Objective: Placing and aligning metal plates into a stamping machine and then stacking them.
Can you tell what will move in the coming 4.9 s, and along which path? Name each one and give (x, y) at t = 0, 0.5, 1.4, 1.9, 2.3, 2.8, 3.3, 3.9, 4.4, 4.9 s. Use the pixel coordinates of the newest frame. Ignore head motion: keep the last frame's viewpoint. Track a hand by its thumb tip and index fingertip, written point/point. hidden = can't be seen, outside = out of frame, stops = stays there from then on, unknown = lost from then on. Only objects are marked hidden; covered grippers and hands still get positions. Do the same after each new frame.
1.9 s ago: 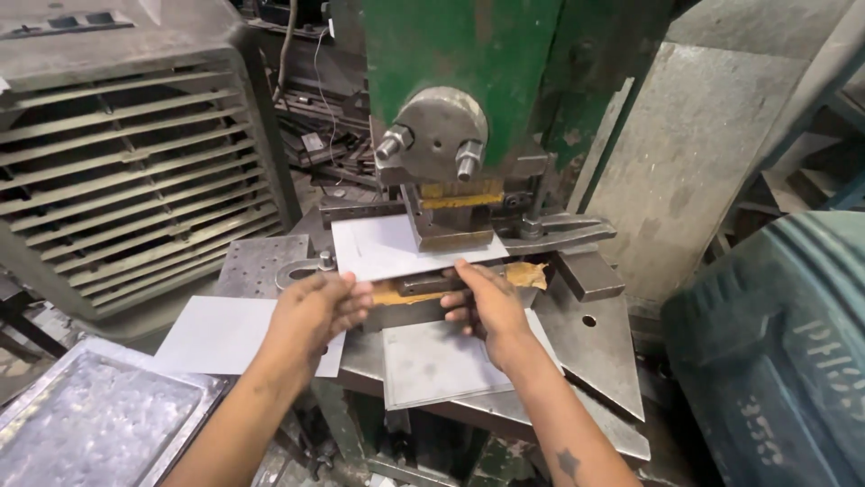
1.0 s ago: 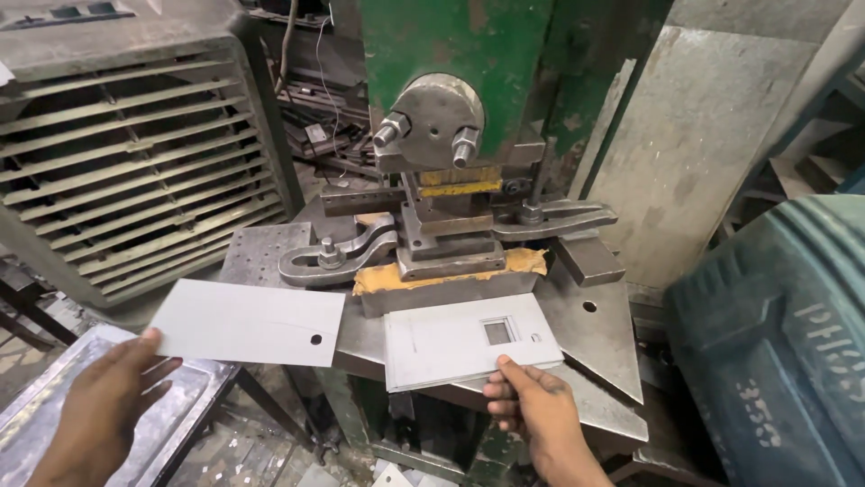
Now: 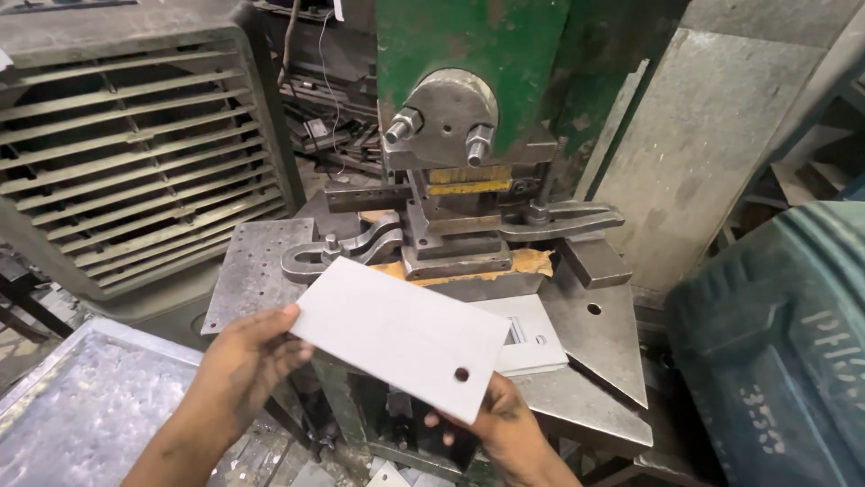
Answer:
grey rectangular metal plate: (400, 335) (422, 260) (412, 234) stops
left hand: (296, 306)/(310, 318) (339, 278)/(355, 283) (352, 276)/(340, 256) (370, 279)/(338, 255) (339, 269)/(333, 257) (343, 270)/(328, 256) (338, 269)/(327, 268) (346, 266)/(332, 268) (352, 270)/(329, 273) (354, 269)/(329, 274)
right hand: (441, 396)/(441, 376) (454, 289)/(446, 291) (445, 254)/(443, 270) (452, 255)/(448, 271) (452, 257)/(446, 274) (454, 255)/(447, 272) (452, 254)/(444, 274) (445, 255)/(451, 275) (450, 255)/(449, 274) (453, 256)/(451, 275)

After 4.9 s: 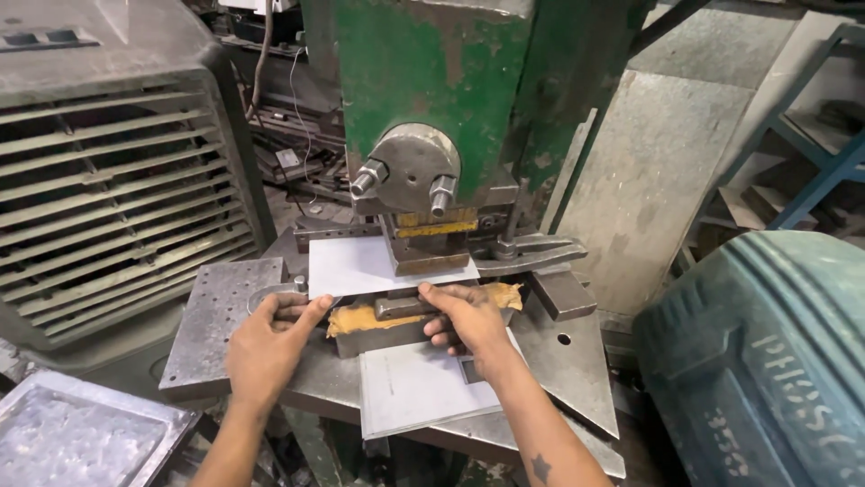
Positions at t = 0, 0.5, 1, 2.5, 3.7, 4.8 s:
grey rectangular metal plate: (389, 265) (390, 266) (391, 265) (446, 367) hidden hidden
left hand: (327, 302)/(302, 308) (329, 302)/(304, 307) (328, 302)/(305, 306) (374, 416)/(368, 414) (383, 433)/(382, 426) (379, 417)/(363, 410)
right hand: (426, 286)/(426, 304) (426, 285)/(427, 303) (426, 286)/(426, 303) (484, 387)/(477, 393) (494, 394)/(524, 352) (482, 352)/(511, 343)

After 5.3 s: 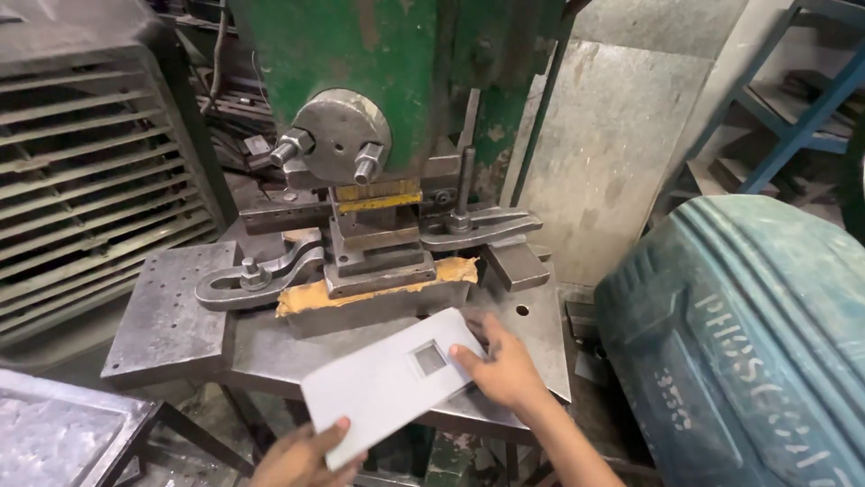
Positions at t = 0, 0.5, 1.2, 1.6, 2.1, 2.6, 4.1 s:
stack of punched metal plates: (392, 383) (383, 393) (403, 349) (402, 332) (408, 343) (402, 344) (161, 470)
left hand: (339, 415)/(338, 426) (326, 381)/(331, 392) (363, 361)/(331, 309) (344, 349)/(334, 328) (329, 361)/(322, 333) (344, 371)/(337, 337) outside/(23, 470)
right hand: (454, 345)/(467, 315) (447, 345)/(459, 310) (465, 357)/(471, 308) (463, 343)/(472, 311) (483, 347)/(487, 328) (470, 356)/(478, 318) (260, 456)/(255, 445)

